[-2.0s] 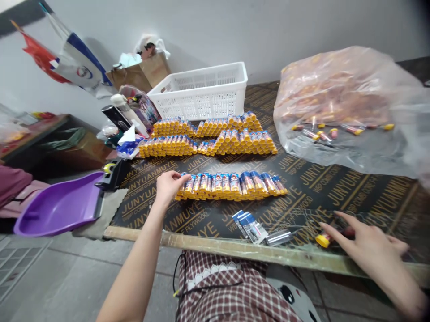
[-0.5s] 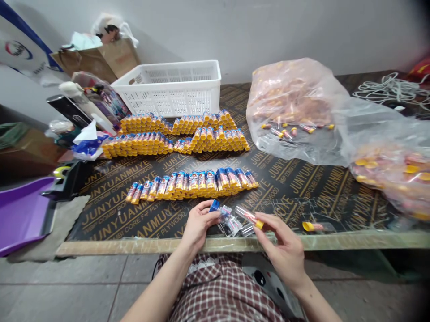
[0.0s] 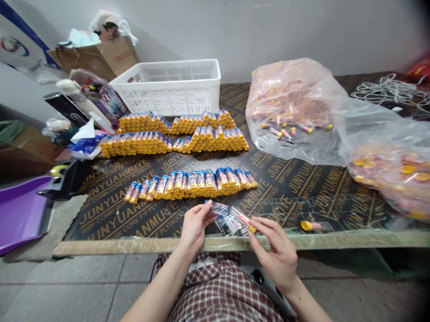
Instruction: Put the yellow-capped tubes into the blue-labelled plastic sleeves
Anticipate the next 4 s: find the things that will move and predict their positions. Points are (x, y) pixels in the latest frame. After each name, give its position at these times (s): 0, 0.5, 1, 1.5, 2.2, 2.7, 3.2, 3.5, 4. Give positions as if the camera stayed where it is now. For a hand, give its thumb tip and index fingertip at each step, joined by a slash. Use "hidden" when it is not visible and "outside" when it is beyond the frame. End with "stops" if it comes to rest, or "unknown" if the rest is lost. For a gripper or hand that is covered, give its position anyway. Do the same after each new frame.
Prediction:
yellow-capped tube: (243, 220) (231, 228) (236, 235) (219, 176) hidden hidden hidden hidden hidden
blue-labelled plastic sleeve: (219, 209) (228, 222) (234, 230) (219, 173) hidden hidden hidden hidden hidden
yellow-capped tube: (314, 226) (314, 226) (314, 226) (309, 221) (257, 213) (243, 215) (235, 223) (231, 225) (237, 239)
blue-labelled plastic sleeve: hidden hidden hidden hidden (227, 218) (219, 210) (222, 213) (226, 218) (235, 232)
left hand: (214, 202)/(211, 208) (232, 218)/(228, 210) (241, 228)/(237, 224) (229, 171)/(217, 164) (219, 214)/(218, 218) (218, 207)/(213, 206) (212, 202)/(211, 209) (227, 214)/(223, 208) (242, 232)/(238, 228)
right hand: (254, 234)/(248, 222) (245, 237)/(239, 214) (243, 249)/(237, 210) (300, 223)/(302, 220) (258, 217)/(256, 209) (253, 232)/(251, 222) (248, 238)/(243, 226) (245, 237)/(237, 221) (245, 250)/(236, 215)

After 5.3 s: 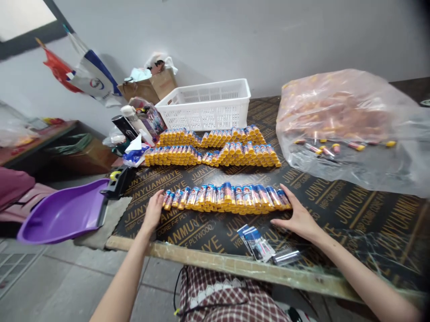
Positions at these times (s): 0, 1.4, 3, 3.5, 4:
row of sleeved tubes: (225, 199) (218, 198) hidden (203, 168) (203, 168)
large plastic bag of tubes: (343, 125) (343, 125) (343, 125) (358, 121) (364, 122)
right hand: (271, 217)/(280, 185) (249, 206)/(256, 183) (350, 174)/(376, 156) outside outside

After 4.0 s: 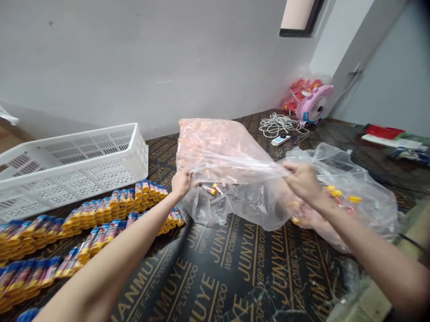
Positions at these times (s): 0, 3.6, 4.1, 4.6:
large plastic bag of tubes: (225, 165) hidden (233, 171) (229, 171)
heap of yellow-capped tubes: hidden hidden (247, 221) (252, 233)

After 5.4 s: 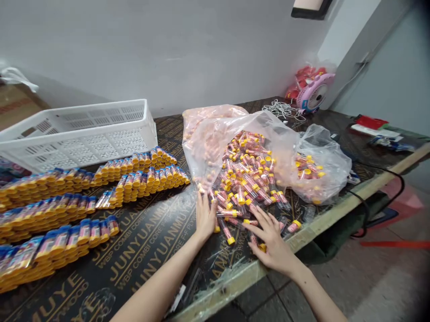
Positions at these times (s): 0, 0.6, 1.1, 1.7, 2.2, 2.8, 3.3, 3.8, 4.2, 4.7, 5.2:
heap of yellow-capped tubes: (247, 190) (248, 196) (246, 194) (246, 196) (244, 194) (241, 199) stops
yellow-capped tube: hidden hidden hidden hidden hidden hidden (175, 268) (160, 286) (160, 294) (161, 300) (162, 303)
blue-labelled plastic sleeve: hidden hidden (164, 279) (159, 286) (150, 282) (153, 265) (156, 259) (154, 275) (157, 283) (159, 289) (160, 292)
left hand: (214, 201)/(205, 191) (173, 264)/(172, 253) (160, 282)/(159, 289) (153, 289)/(157, 293) (150, 292)/(149, 279) (152, 268)/(151, 264) (144, 256)/(149, 261) (154, 272)/(157, 261) (155, 278)/(161, 280) (161, 296)/(167, 281) (161, 303)/(169, 283)
right hand: (248, 238)/(240, 221) (274, 176)/(269, 173) (246, 188)/(250, 189) (216, 210)/(213, 199) (238, 183)/(242, 186) (249, 203)/(253, 185) (184, 281)/(169, 270) (175, 293)/(161, 271) (175, 299)/(163, 263) (174, 309)/(149, 270) (173, 315)/(151, 271)

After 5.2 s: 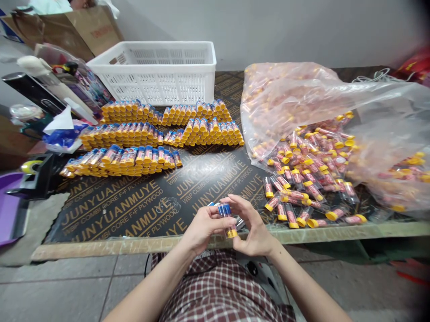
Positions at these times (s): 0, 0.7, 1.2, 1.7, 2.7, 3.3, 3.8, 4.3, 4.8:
yellow-capped tube: (230, 224) (213, 196) (205, 185) stops
blue-labelled plastic sleeve: (227, 216) (212, 192) (205, 183) stops
clear uncapped tube: (241, 223) (241, 223) (246, 213) (248, 203) (236, 204) hidden hidden hidden hidden
yellow-capped tube: hidden hidden hidden hidden hidden (314, 194) (287, 195) (237, 214) (228, 212)
blue-labelled plastic sleeve: hidden hidden (219, 213) (216, 214) (213, 196) (221, 214) (217, 198) (220, 198) (224, 205)
left hand: (238, 222)/(235, 214) (224, 196)/(215, 188) (218, 207)/(215, 208) (212, 211)/(213, 212) (209, 191)/(209, 197) (218, 214)/(214, 217) (215, 194)/(211, 194) (215, 190)/(213, 195) (227, 200)/(223, 198)
right hand: (236, 236)/(230, 197) (235, 216)/(246, 178) (250, 216)/(245, 210) (251, 208)/(251, 200) (246, 217)/(244, 207) (311, 191)/(310, 182) (279, 200)/(277, 190) (235, 215)/(237, 205) (239, 221)/(236, 204)

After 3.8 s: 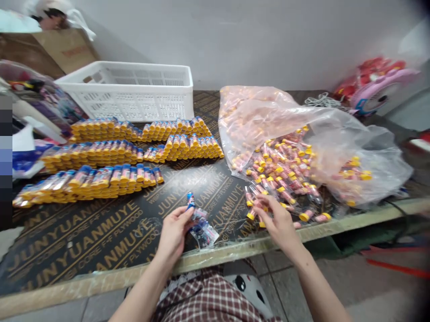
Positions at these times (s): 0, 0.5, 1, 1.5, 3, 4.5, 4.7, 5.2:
yellow-capped tube: (261, 204) (216, 229) (205, 228) (209, 236) (182, 203) stops
blue-labelled plastic sleeve: (198, 215) (200, 214) (202, 221) (208, 229) (184, 200) stops
yellow-capped tube: hidden hidden hidden hidden (216, 222) (202, 237) (169, 209) (164, 205)
blue-labelled plastic sleeve: hidden hidden hidden hidden (190, 213) (201, 231) (169, 205) (165, 203)
yellow-capped tube: hidden hidden hidden hidden (218, 229) (218, 229) (218, 229) (224, 222)
left hand: (196, 210)/(193, 210) (196, 206)/(195, 211) (207, 215)/(205, 213) (218, 232)/(216, 223) (197, 213)/(192, 211) (209, 222)/(210, 224) (184, 202)/(176, 203) (199, 226)/(197, 229)
right hand: (256, 209)/(254, 200) (217, 230)/(218, 219) (221, 235)/(216, 218) (220, 248)/(210, 212) (228, 231)/(223, 221) (216, 248)/(212, 211) (218, 230)/(225, 202) (230, 224)/(228, 207)

